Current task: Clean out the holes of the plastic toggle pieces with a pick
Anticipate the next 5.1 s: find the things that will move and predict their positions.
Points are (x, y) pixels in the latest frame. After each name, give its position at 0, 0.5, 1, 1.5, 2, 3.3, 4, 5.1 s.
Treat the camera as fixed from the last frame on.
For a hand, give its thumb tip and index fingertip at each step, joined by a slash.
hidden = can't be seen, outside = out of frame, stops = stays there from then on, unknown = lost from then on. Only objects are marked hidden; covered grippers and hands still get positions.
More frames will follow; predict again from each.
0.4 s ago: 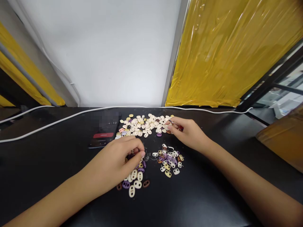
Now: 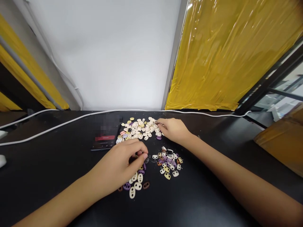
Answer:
red-handled metal pick: (161, 125) (163, 125) (170, 136) (165, 151) (165, 152) (157, 152) (157, 153) (168, 148)
dark brown oval toggle: hidden hidden (156, 134) (149, 150) (146, 146) (147, 147) (147, 150) (148, 144)
left hand: (144, 154)/(146, 160) (143, 153)/(146, 159) (144, 149)/(149, 140) (149, 153)/(149, 157) (150, 146)/(145, 146) (149, 148)/(150, 144) (148, 151)/(153, 149) (149, 147)/(148, 141)
right hand: (160, 125)/(157, 125) (160, 125)/(162, 128) (157, 134)/(157, 139) (151, 150)/(154, 157) (153, 152)/(153, 151) (155, 153)/(156, 159) (156, 154)/(154, 156) (155, 149)/(154, 150)

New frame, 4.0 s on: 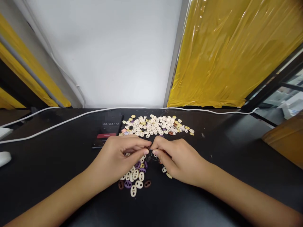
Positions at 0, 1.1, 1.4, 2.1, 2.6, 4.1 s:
red-handled metal pick: (158, 151) (170, 147) (171, 143) (183, 122) (179, 131) (171, 150)
dark brown oval toggle: (148, 149) (149, 142) (152, 146) (142, 157) (143, 156) hidden
left hand: (149, 150)/(154, 147) (149, 146)/(149, 140) (152, 151)/(151, 145) (140, 154)/(146, 164) (140, 151)/(146, 159) (155, 156)/(156, 154)
right hand: (157, 152)/(155, 155) (156, 148)/(155, 149) (154, 145)/(156, 150) (175, 130)/(177, 134) (171, 131)/(172, 136) (160, 158)/(162, 155)

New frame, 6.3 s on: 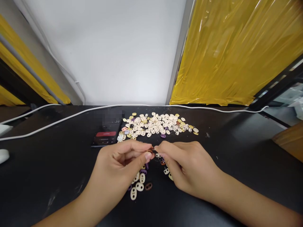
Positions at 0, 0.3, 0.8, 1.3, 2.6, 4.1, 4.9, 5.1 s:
red-handled metal pick: (159, 152) (168, 159) (171, 159) (175, 160) (173, 159) (170, 152) (171, 155) (161, 157)
reddish-brown oval toggle: (151, 150) (154, 156) (157, 159) (156, 159) (154, 154) (150, 147) (154, 153) (153, 155)
left hand: (154, 156)/(154, 148) (155, 160)/(157, 154) (157, 162)/(163, 161) (156, 160)/(159, 154) (154, 157)/(157, 149) (154, 152)/(151, 140) (157, 155)/(156, 149) (155, 157)/(157, 152)
right hand: (165, 156)/(165, 164) (164, 158)/(164, 164) (169, 163)/(170, 167) (167, 162)/(167, 168) (164, 159)/(164, 164) (162, 152)/(162, 155) (165, 157)/(166, 162) (164, 159)/(163, 164)

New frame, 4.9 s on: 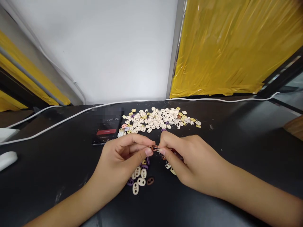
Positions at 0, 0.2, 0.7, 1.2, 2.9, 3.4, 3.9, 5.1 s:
red-handled metal pick: (170, 150) (160, 152) (162, 155) (163, 157) (166, 124) (162, 126) (167, 124) (163, 143)
left hand: (155, 150)/(154, 145) (154, 153)/(156, 148) (151, 147)/(156, 150) (144, 150)/(150, 151) unknown
right hand: (165, 152)/(166, 157) (164, 154)/(163, 159) (167, 151)/(164, 153) (160, 158)/(161, 161) (160, 125)/(156, 123) (161, 127)/(158, 127) (164, 129)/(163, 129) (162, 142)/(160, 147)

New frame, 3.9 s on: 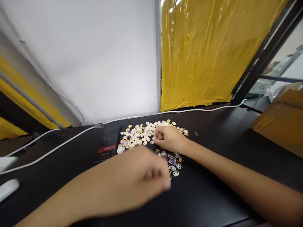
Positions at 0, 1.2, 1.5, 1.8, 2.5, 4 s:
red-handled metal pick: (160, 136) (157, 152) (157, 152) (162, 157) (165, 151) (168, 141)
cream oval toggle: hidden (143, 147) (145, 149) (148, 155) (150, 155) hidden
left hand: (162, 161)/(162, 154) (144, 151)/(144, 149) (146, 150)/(146, 150) (151, 156)/(153, 157) (152, 154)/(154, 156) (142, 149)/(145, 153)
right hand: (158, 140)/(157, 141) (156, 152)/(154, 156) (157, 152)/(155, 156) (158, 159)/(157, 162) (152, 154)/(155, 158) (159, 147)/(161, 152)

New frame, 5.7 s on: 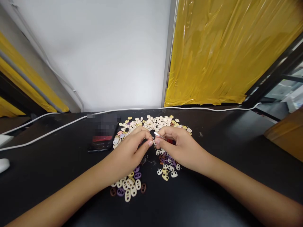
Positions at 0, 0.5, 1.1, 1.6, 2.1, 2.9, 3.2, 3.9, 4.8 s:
red-handled metal pick: (168, 140) (168, 141) (168, 140) (171, 147) (172, 147) (174, 145) (176, 143) (172, 135) (168, 144)
left hand: (151, 139)/(152, 147) (153, 140)/(154, 146) (154, 138)/(152, 135) (152, 144)/(154, 142) (151, 145)/(152, 144) (141, 154)/(143, 156) (141, 154)/(140, 160) (141, 152)/(141, 162) (150, 144)/(147, 147)
right hand: (155, 140)/(157, 145) (155, 140)/(159, 144) (153, 139)/(156, 145) (152, 141)/(156, 149) (153, 140)/(157, 148) (155, 136)/(161, 143) (159, 133)/(162, 140) (163, 135)/(167, 140) (153, 145)/(157, 152)

